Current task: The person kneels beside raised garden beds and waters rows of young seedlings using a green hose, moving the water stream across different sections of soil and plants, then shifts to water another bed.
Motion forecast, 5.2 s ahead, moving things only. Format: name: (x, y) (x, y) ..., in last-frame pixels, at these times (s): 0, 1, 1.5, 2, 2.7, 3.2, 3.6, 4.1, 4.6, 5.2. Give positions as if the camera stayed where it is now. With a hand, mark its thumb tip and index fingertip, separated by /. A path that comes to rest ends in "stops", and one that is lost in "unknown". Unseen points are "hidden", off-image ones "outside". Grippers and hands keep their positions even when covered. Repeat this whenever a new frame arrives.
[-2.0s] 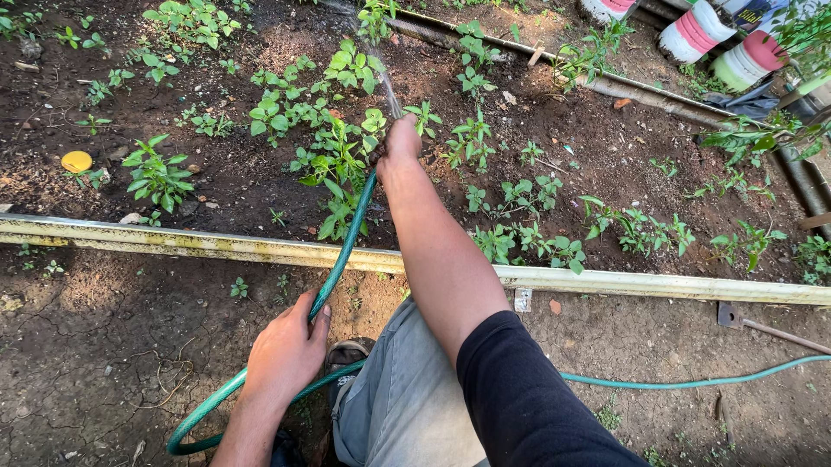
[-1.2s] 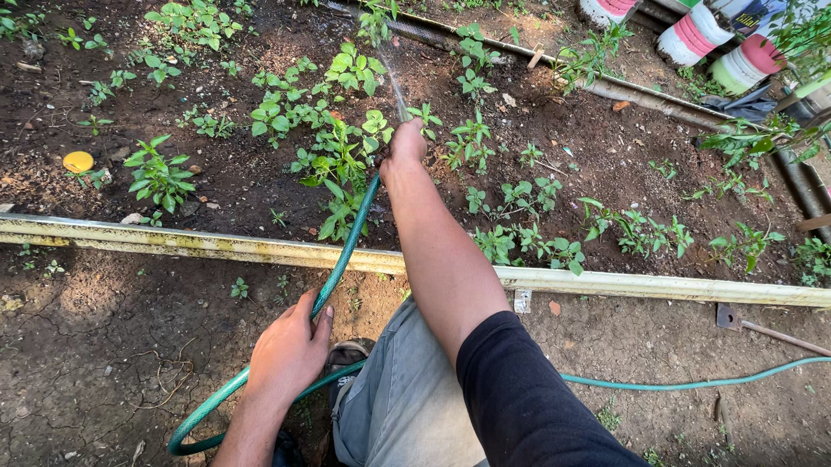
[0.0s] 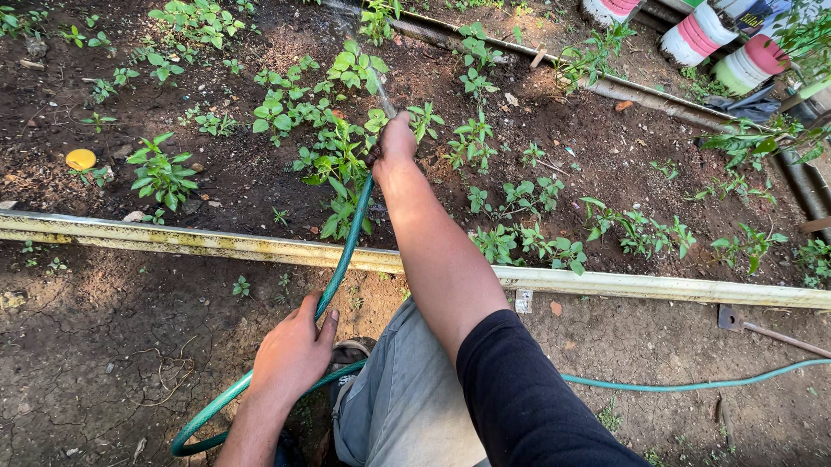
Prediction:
green garden hose: (338, 278) (340, 275) (340, 280) (341, 279) (345, 279) (343, 282) (346, 283) (350, 281) (352, 287) (375, 300)
left hand: (332, 315)/(315, 291) (337, 321)/(315, 305) (341, 328)/(315, 310) (342, 329)/(315, 313) (347, 330)/(319, 313) (344, 332)/(316, 312) (347, 332)/(320, 309) (351, 333)/(324, 310) (349, 333)/(329, 317) (382, 339)/(371, 308)
right hand: (406, 106)/(384, 121) (391, 105)/(368, 119) (381, 110)/(363, 131) (374, 110)/(359, 135) (370, 111)/(356, 133) (381, 117)/(365, 135) (393, 120)/(373, 139) (380, 115)/(364, 136) (354, 128)/(360, 132) (317, 170)/(313, 151)

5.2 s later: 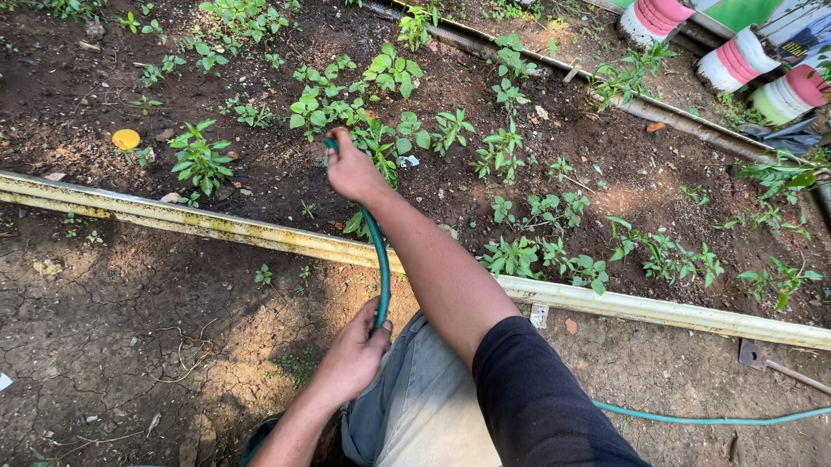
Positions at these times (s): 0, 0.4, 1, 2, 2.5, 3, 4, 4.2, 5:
green garden hose: (384, 285) (382, 292) (371, 277) (362, 288) (364, 293) (367, 292) (355, 281) stops
left hand: (390, 322)/(380, 292) (391, 333)/(378, 297) (379, 321)/(366, 285) (376, 312)/(362, 280) (376, 317)/(360, 285) (380, 316)/(363, 285) (378, 306)/(380, 302) (375, 301)/(374, 294) (374, 309)/(369, 286)
right hand: (334, 155)/(331, 137) (286, 169)/(269, 135) (245, 139)/(216, 100) (217, 124)/(199, 96) (218, 128)/(209, 106) (228, 127)/(219, 100) (216, 132)/(209, 114) (204, 129)/(198, 115) (203, 132)/(200, 119)

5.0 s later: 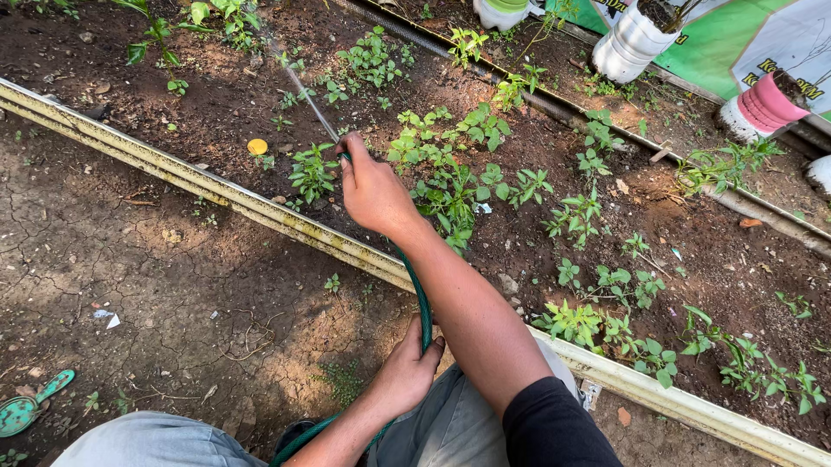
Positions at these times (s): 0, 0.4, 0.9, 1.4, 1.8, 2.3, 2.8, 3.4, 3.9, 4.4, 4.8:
right hand: (343, 162)/(342, 151) (343, 162)/(343, 151) (342, 164)/(340, 150) (340, 168)/(337, 153) (335, 167)/(334, 152) (338, 159)/(336, 142) (331, 165)/(329, 149) (322, 170)/(319, 154) (333, 163)/(331, 149) (320, 178)/(317, 163) (310, 191)/(303, 177)

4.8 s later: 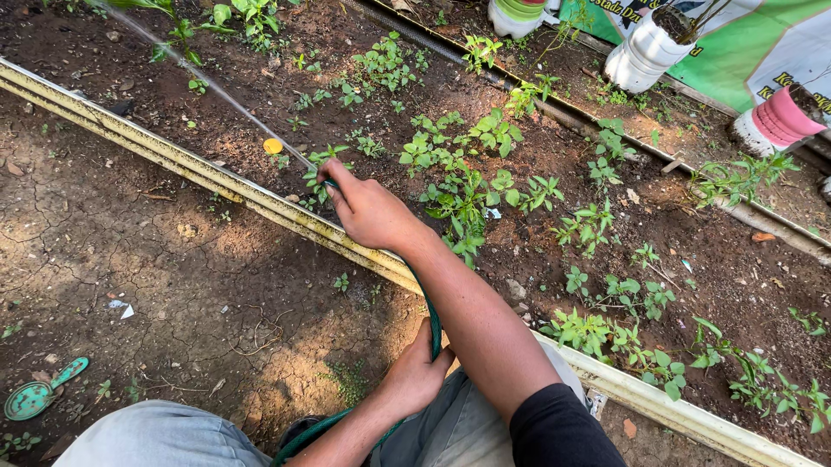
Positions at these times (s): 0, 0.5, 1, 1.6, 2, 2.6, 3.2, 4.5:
right hand: (329, 192)/(323, 177) (323, 196)/(317, 180) (319, 204)/(311, 190) (319, 203)/(312, 189) (321, 199)/(314, 187) (322, 197)/(317, 183) (323, 193)/(317, 180) (315, 200)/(309, 187)

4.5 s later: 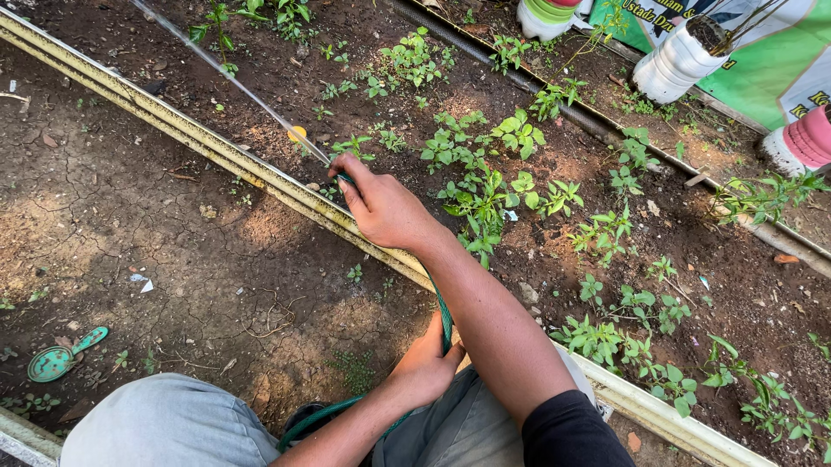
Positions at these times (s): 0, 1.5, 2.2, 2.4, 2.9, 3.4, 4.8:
green garden hose: (445, 323) (469, 338) (466, 350) (462, 324) (451, 281) (464, 285) (468, 288)
left hand: (461, 345)/(452, 307) (485, 370)/(481, 359) (477, 362)/(474, 355) (475, 346)/(469, 341) (432, 306)/(438, 303) (439, 313)/(429, 322) (442, 321)/(430, 334)
right hand: (339, 185)/(334, 172) (407, 209)/(405, 194) (381, 230)/(376, 213) (406, 194)/(402, 180) (523, 102)/(527, 92) (570, 118)/(578, 113) (546, 120)/(550, 113)

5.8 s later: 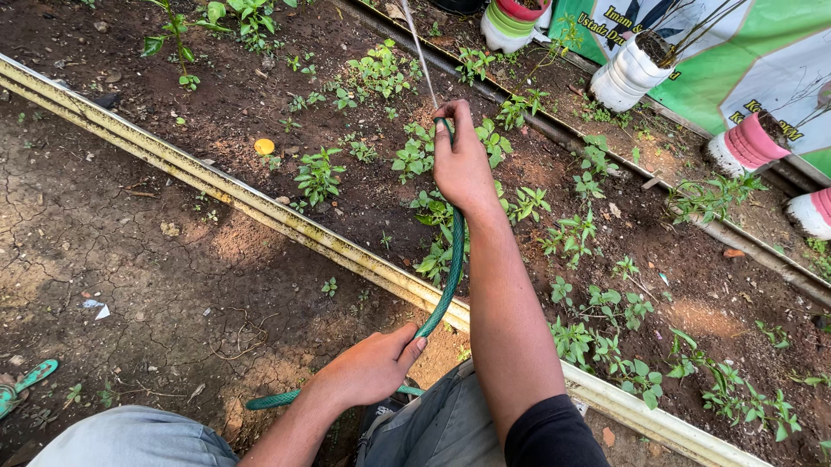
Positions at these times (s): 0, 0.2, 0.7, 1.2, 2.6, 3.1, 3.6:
green garden hose: (448, 291) (447, 288) (443, 291) (438, 287) (406, 309) (395, 309) (393, 309)
left hand: (420, 338)/(411, 353) (421, 338)/(409, 350) (421, 343)/(408, 350) (417, 341)/(402, 351) (594, 466)/(619, 445) unknown
right hand: (439, 126)/(441, 117) (434, 117)/(436, 106) (414, 124)/(415, 114) (426, 118)/(427, 105) (432, 115)/(435, 101) (425, 106)/(427, 95) (415, 105)/(418, 93)

